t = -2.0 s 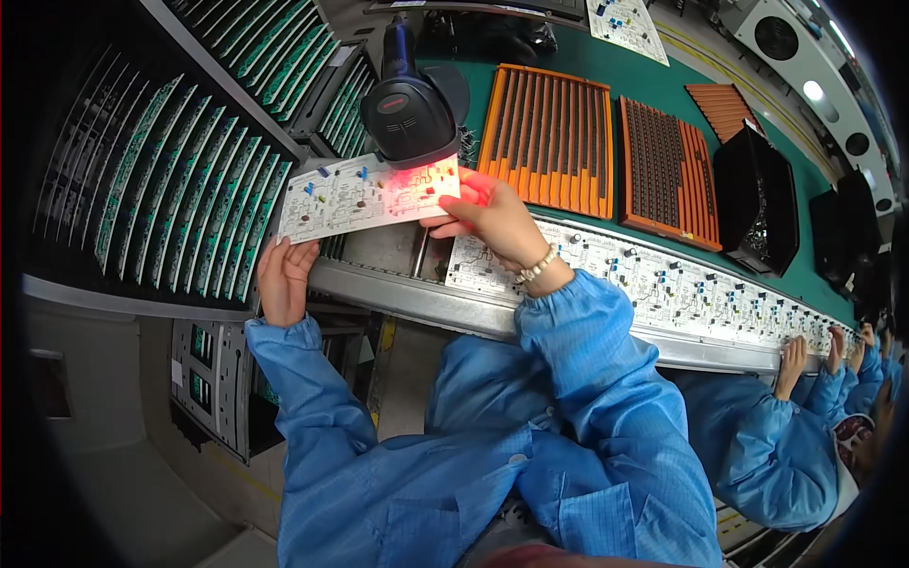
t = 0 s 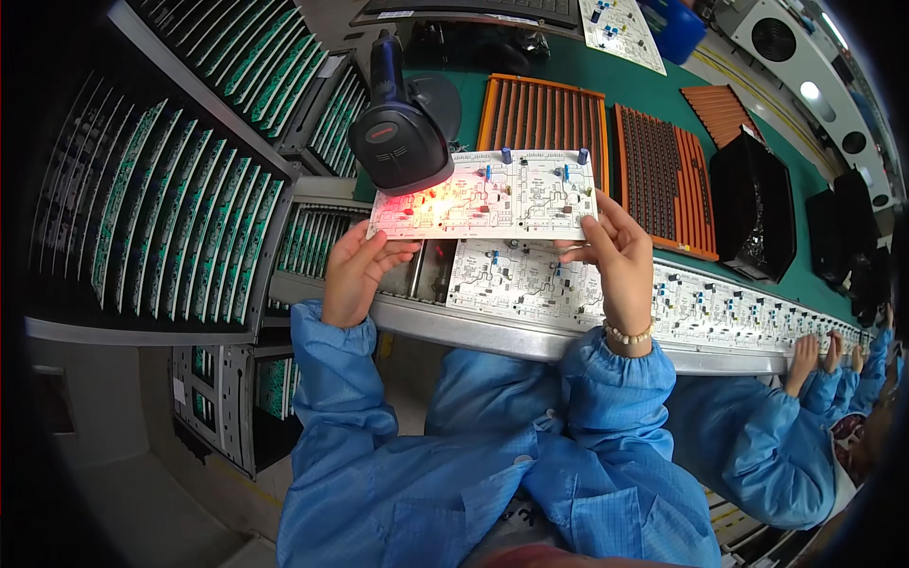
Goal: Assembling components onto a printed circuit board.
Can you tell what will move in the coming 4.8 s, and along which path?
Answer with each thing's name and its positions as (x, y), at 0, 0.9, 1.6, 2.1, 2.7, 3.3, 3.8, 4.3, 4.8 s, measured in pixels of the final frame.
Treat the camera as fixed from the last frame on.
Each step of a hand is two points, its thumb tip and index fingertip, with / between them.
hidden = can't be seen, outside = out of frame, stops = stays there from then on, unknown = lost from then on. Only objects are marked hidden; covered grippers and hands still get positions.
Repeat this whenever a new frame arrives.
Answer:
white printed circuit board: (483, 195) (368, 250) (359, 244) (365, 241) (364, 243) (356, 245) (367, 244) stops
left hand: (380, 232)/(396, 218) (284, 246)/(281, 235) (286, 249)/(282, 241) (280, 239)/(274, 232) (298, 245)/(289, 243) (293, 245)/(286, 243) (328, 248)/(326, 244) (541, 206)/(559, 184) (544, 219)/(558, 193)
right hand: (585, 217)/(586, 190) (422, 299)/(434, 271) (401, 305)/(432, 264) (426, 324)/(439, 274) (620, 329)/(627, 313) (667, 309)/(678, 287) (705, 225)/(703, 209) (708, 233)/(706, 209) (708, 235)/(702, 228)

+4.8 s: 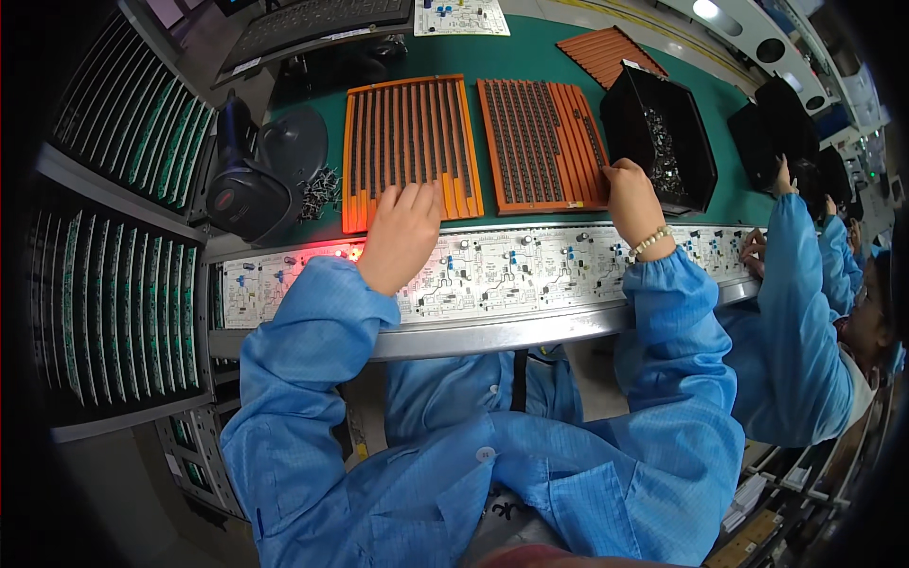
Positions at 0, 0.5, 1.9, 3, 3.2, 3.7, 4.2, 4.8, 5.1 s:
small black chips: (604, 170) (597, 156) (583, 281) (551, 295) (539, 293) (560, 290) (524, 293) (471, 296) (394, 299)
small black IC components: hidden (422, 199) (293, 316) (299, 305) (296, 314) hidden hidden hidden hidden
left hand: (427, 216)/(435, 187) (429, 203)/(426, 200) (307, 303)/(304, 299) (310, 291)/(308, 285) (308, 301)/(307, 295) (304, 300)/(300, 292) (308, 307)/(303, 298) (312, 313)/(309, 303) (314, 319)/(311, 306)
right hand: (614, 183)/(606, 177) (600, 178)/(597, 179) (579, 294)/(580, 277) (543, 298)/(547, 283) (535, 299)/(539, 285) (561, 293)/(562, 281) (534, 298)/(526, 287) (482, 303)/(471, 292) (409, 303)/(392, 291)

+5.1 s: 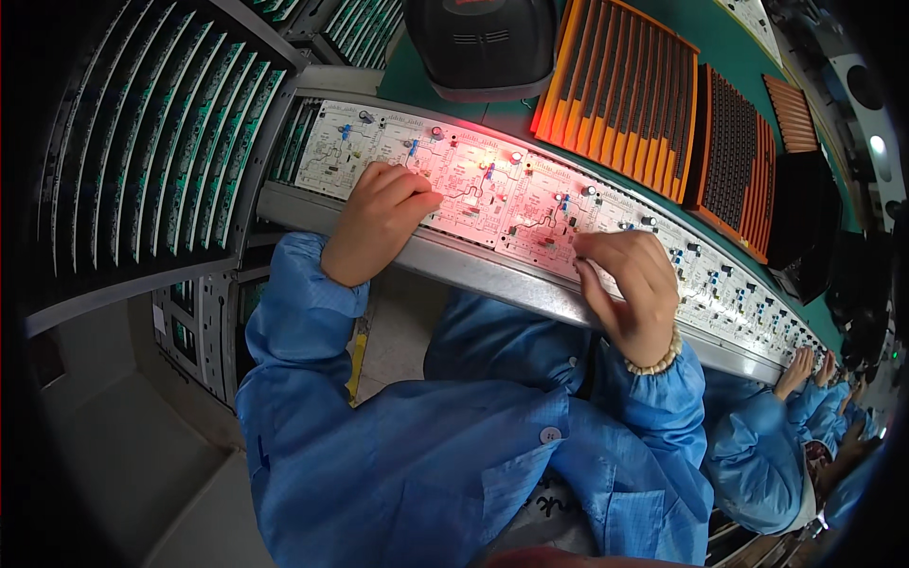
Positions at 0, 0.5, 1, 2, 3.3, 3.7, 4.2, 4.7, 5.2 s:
white printed circuit board: (372, 159) (372, 159) (372, 159) (372, 159) (372, 159) (372, 159) (372, 159) (394, 165) (399, 162)
small black chips: (578, 253) (496, 202) (492, 215) hidden hidden hidden hidden hidden hidden
small black chips: hidden hidden hidden hidden (743, 200) (729, 191) (733, 192) (721, 234) (659, 242)
left hand: (430, 215)/(433, 200) (438, 234)/(441, 204) (442, 238)/(444, 205) (444, 235)/(447, 205) (536, 143)/(560, 114) (541, 135)/(550, 124) (455, 175)/(460, 164) (385, 189)/(388, 178) (382, 196)/(390, 182)
right hand: (589, 263)/(589, 246) (499, 209)/(509, 189) (503, 207)/(513, 193) (482, 251)/(497, 209) (746, 210)/(747, 194) (735, 198)/(734, 186) (738, 200)/(740, 193) (723, 243)/(734, 227) (666, 255)/(673, 238)

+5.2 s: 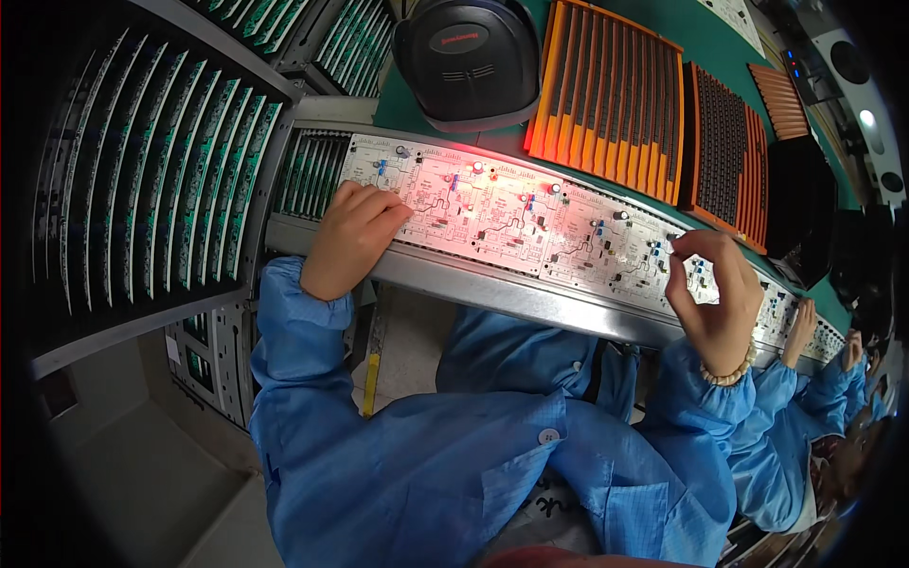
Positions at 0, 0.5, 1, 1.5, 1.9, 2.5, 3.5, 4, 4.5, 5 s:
white printed circuit board: (409, 189) (435, 184) stops
small black chips: (673, 251) (523, 246) hidden hidden hidden hidden hidden hidden hidden (476, 217)
left hand: (397, 225)/(404, 210) (395, 240)/(404, 223) (391, 218)/(394, 210) (381, 212)/(382, 205) (383, 210)/(384, 203) (384, 212)/(385, 205) (388, 219)/(390, 208) (401, 228)/(402, 206) (404, 243)/(407, 215) (497, 237)/(497, 211)
right hand: (680, 263)/(686, 247) (531, 263)/(527, 242) (463, 243)/(468, 228) (456, 236)/(460, 226) (458, 236)/(462, 225) (460, 237)/(464, 226) (471, 275)/(482, 258) (473, 278)/(484, 259) (475, 267)/(484, 251) (485, 258)/(491, 245)

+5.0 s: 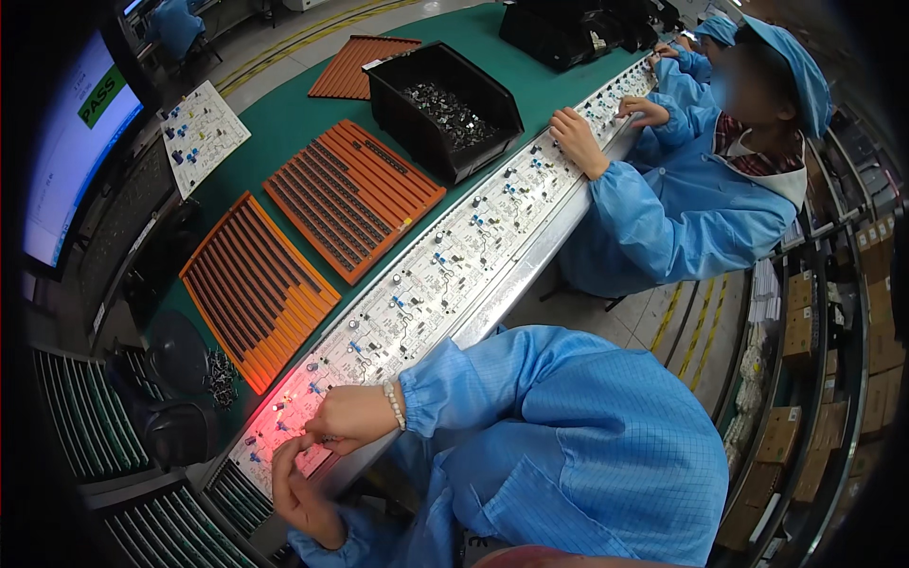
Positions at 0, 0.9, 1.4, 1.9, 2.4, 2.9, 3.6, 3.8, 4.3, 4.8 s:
small black chips: (304, 439) (313, 431) (311, 437) (311, 438) (309, 437) (304, 454) (327, 450) (325, 450) (314, 426) (322, 428)
left hand: (298, 459)/(292, 439) (286, 494)/(392, 549) (255, 509)/(379, 561) (233, 533)/outside outside (305, 457)/(299, 444) (323, 451)/(324, 439) (315, 451)/(316, 439) (304, 480)/(319, 463) outside
right hand: (336, 449)/(331, 439) (323, 441)/(312, 430) (322, 442)/(311, 432) (319, 443)/(310, 432) (317, 443)/(306, 433) (330, 458)/(313, 449) (341, 459)/(328, 450) (336, 459)/(326, 450) (324, 433)/(318, 423) (333, 431)/(326, 423)

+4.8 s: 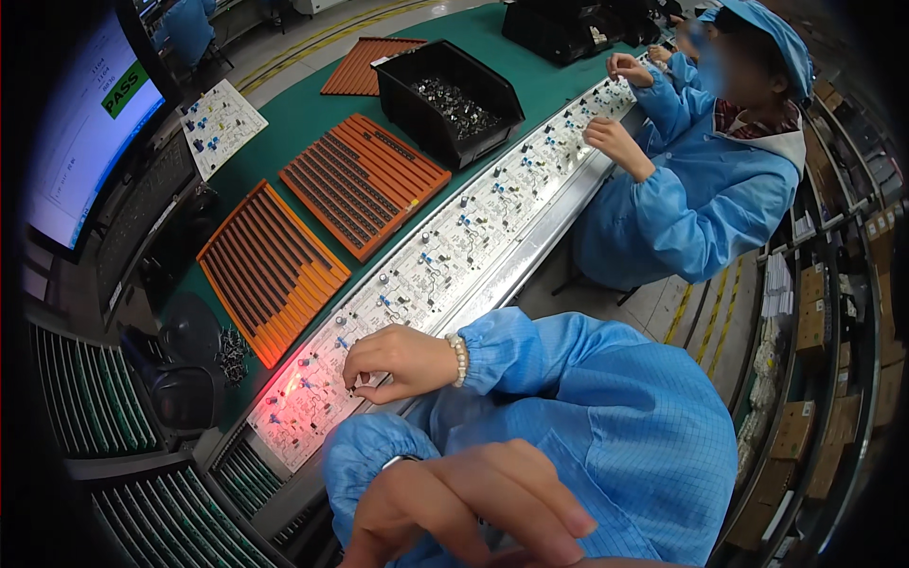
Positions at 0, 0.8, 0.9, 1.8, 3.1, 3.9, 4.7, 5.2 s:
white printed circuit board: (301, 409) (301, 409) (301, 409) (301, 409) (314, 410) (319, 409) (325, 402) (325, 402)
small black chips: (351, 390) (351, 397) (348, 398) (374, 306) (348, 351) (341, 370) hidden hidden
left hand: outside outside outside (257, 525)/(259, 488) (411, 410)/(370, 379) (345, 425)/(323, 413) (350, 423)/(330, 412) (292, 344)/(282, 317)
right hand: (363, 395)/(355, 385) (360, 403)/(352, 394) (359, 403)/(352, 394) (382, 312)/(375, 300) (358, 354)/(344, 343) (346, 380)/(338, 367) (360, 394)/(354, 382) (390, 356)/(361, 331)

